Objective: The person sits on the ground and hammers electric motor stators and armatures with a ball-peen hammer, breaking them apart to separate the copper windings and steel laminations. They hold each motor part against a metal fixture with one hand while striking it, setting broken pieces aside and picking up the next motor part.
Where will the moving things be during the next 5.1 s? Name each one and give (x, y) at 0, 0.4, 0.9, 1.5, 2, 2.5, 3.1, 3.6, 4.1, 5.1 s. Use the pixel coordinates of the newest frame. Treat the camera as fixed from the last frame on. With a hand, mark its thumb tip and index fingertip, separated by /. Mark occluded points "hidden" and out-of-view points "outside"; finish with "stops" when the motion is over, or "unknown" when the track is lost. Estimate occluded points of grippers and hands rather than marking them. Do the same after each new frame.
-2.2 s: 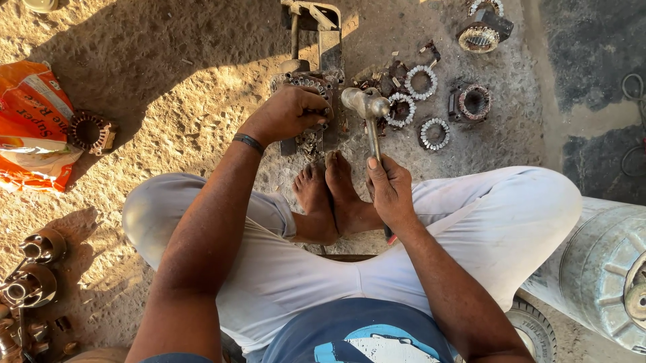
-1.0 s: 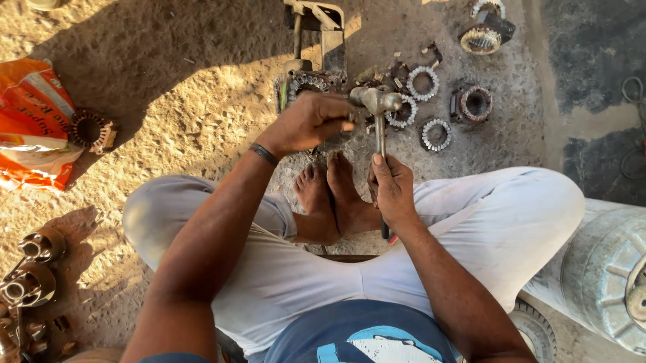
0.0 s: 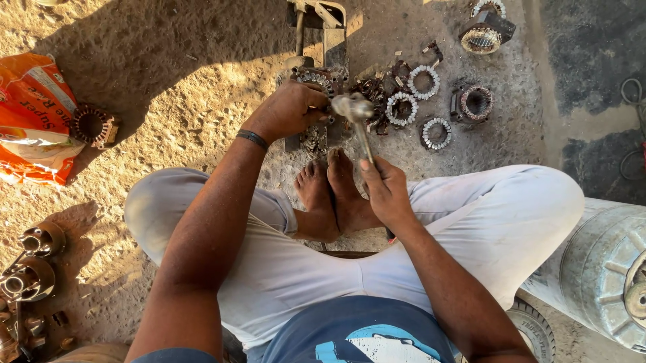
ball-peen hammer: (362, 135) (383, 123) (387, 116) (386, 117) (387, 117) (383, 119) (390, 124) (391, 125) (373, 125) (383, 124)
thin metal punch: (324, 110) (302, 78) hidden hidden (333, 81) (331, 94) (328, 94) (327, 93) (332, 102) (333, 102)
left hand: (328, 116)/(328, 113) (302, 83)/(304, 79) (292, 73)/(298, 74) (298, 87)/(288, 93) (337, 90)/(335, 88) (339, 103)/(333, 100) (334, 102)/(335, 98) (331, 103)/(335, 98) (335, 110)/(335, 106) (337, 107)/(329, 107)
right hand: (364, 163)/(362, 178) (381, 154)/(375, 172) (383, 145)/(379, 166) (382, 146)/(378, 167) (382, 145)/(377, 165) (378, 146)/(374, 165) (386, 154)/(380, 170) (390, 156)/(381, 173) (375, 155)/(370, 174) (382, 154)/(377, 172)

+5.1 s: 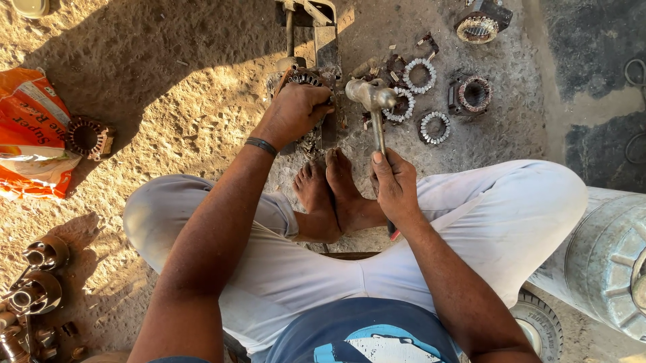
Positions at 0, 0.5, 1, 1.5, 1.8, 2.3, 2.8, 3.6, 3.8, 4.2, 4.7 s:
ball-peen hammer: (378, 124) (368, 129) (380, 125) (386, 120) (386, 119) (375, 128) (370, 130) (372, 129) (360, 139) (357, 137) (382, 123)
thin metal punch: (326, 103) (328, 107) (327, 106) (330, 84) (329, 104) (326, 108) (326, 108) (326, 111) (324, 115) (323, 113) (323, 99)
left hand: (331, 108)/(322, 108) (331, 110)/(328, 109) (328, 112)/(326, 110) (332, 95)/(324, 99) (330, 113)/(327, 109) (326, 115)/(331, 110) (327, 114)/(330, 109) (327, 117)/(331, 113) (328, 120)/(335, 114) (327, 119)/(332, 111) (329, 107)/(329, 103)
right hand: (378, 155)/(374, 173) (371, 159)/(367, 175) (377, 156)/(373, 173) (383, 150)/(378, 170) (384, 150)/(379, 171) (374, 159)/(368, 171) (368, 162)/(367, 178) (371, 158)/(369, 175) (360, 166)/(362, 180) (364, 164)/(363, 176) (380, 153)/(376, 173)

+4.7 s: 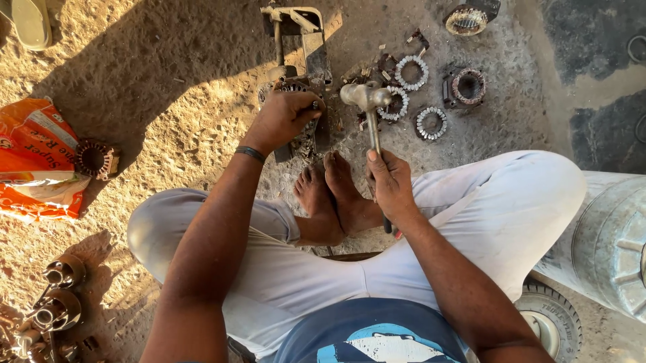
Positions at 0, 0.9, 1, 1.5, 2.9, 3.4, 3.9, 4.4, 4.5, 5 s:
ball-peen hammer: (372, 124) (368, 126) (366, 128) (366, 128) (364, 124) (354, 135) (371, 125) (356, 132) (364, 128) (367, 124)
right hand: (372, 153)/(371, 174) (368, 155)/(368, 174) (366, 156)/(366, 174) (367, 157)/(366, 174) (367, 152)/(367, 173) (358, 161)/(358, 177) (370, 154)/(369, 171) (359, 158)/(361, 177) (365, 155)/(365, 176) (366, 154)/(365, 173)

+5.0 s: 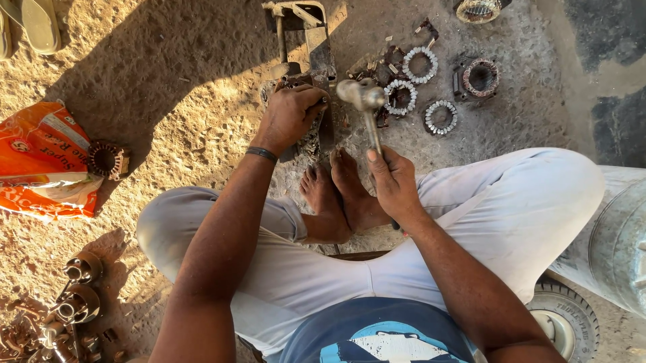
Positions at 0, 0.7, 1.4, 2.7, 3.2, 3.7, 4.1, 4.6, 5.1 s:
ball-peen hammer: (370, 123) (364, 127) (369, 117) (368, 122) (363, 126) (395, 115) (378, 115) (386, 111) (418, 111)
thin metal punch: (322, 101) (321, 102) (323, 100) (321, 97) (324, 103) (247, 132) (202, 149) (211, 152) (221, 156)
thick steel chisel: hidden hidden hidden hidden hidden (241, 170) (241, 170) (251, 156) (166, 104)
left hand: (322, 102)/(322, 101) (322, 106)/(324, 101) (323, 103)/(325, 100) (324, 104)/(324, 99) (326, 107)/(328, 100) (272, 65)/(270, 71) (231, 149)/(230, 150) (255, 168)/(251, 170) (178, 84)/(166, 78)
right hand: (370, 154)/(369, 173) (364, 156)/(365, 171) (370, 148)/(369, 167) (369, 154)/(368, 172) (366, 155)/(363, 166) (390, 145)/(385, 169) (376, 138)/(370, 164) (382, 142)/(373, 166) (409, 140)/(397, 164)

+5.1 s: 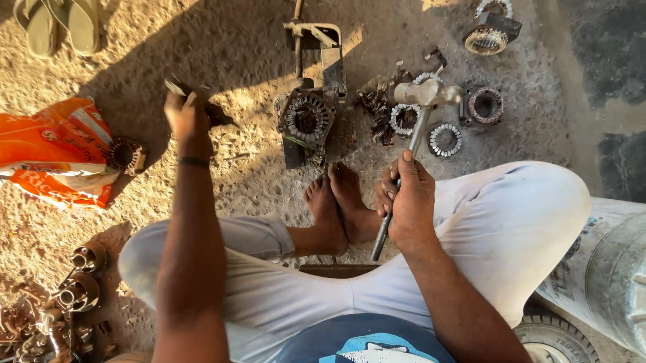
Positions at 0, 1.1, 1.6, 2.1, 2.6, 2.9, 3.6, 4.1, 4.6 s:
ball-peen hammer: (419, 128) (406, 134) (420, 140) (380, 149) (415, 144) (456, 150) (413, 146) (402, 142) (409, 143)
thick steel chisel: (192, 98) (323, 122) (326, 130) (321, 129) (314, 128) (323, 135) (310, 103) (286, 98) (288, 98)
left hand: (200, 89)/(190, 83) (329, 132)/(335, 121) (335, 130)/(345, 108) (340, 132)/(350, 121) (337, 127)/(339, 118) (340, 131)/(352, 127) (331, 105)/(332, 102) (293, 107)/(297, 99) (293, 108)/(287, 102)
right hand: (409, 154)/(397, 176) (398, 162)/(392, 182) (410, 174)/(403, 189) (389, 174)/(387, 194) (407, 175)/(402, 195) (444, 185)/(430, 203) (404, 172)/(400, 194) (395, 170)/(391, 191) (401, 169)/(394, 192)

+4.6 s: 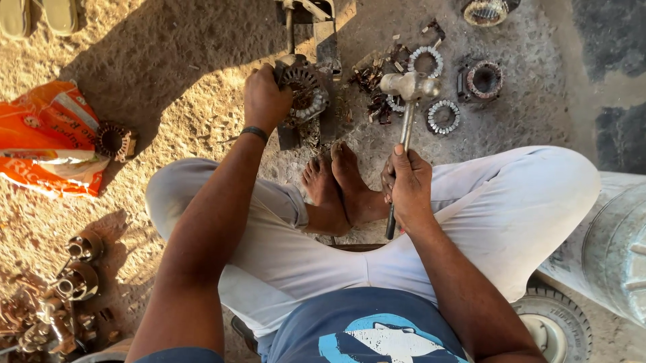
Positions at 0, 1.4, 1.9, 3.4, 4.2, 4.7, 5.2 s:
ball-peen hammer: (408, 119) (390, 122) (386, 122) (407, 117) (403, 117) (396, 126) (396, 115)
thick steel chisel: (282, 71) (320, 80) (341, 96) (323, 74) (346, 88) (351, 86) (328, 71)
left hand: (287, 86)/(281, 80) (334, 99)/(323, 87) (341, 104)/(340, 95) (330, 91)/(328, 81) (339, 99)/(340, 94) (340, 93)/(345, 92) (331, 87)/(327, 82)
right hand: (400, 147)/(393, 170) (385, 147)/(381, 169) (380, 150)/(378, 173) (402, 145)/(399, 167) (398, 146)/(395, 168) (388, 152)/(395, 167) (393, 143)/(394, 163)

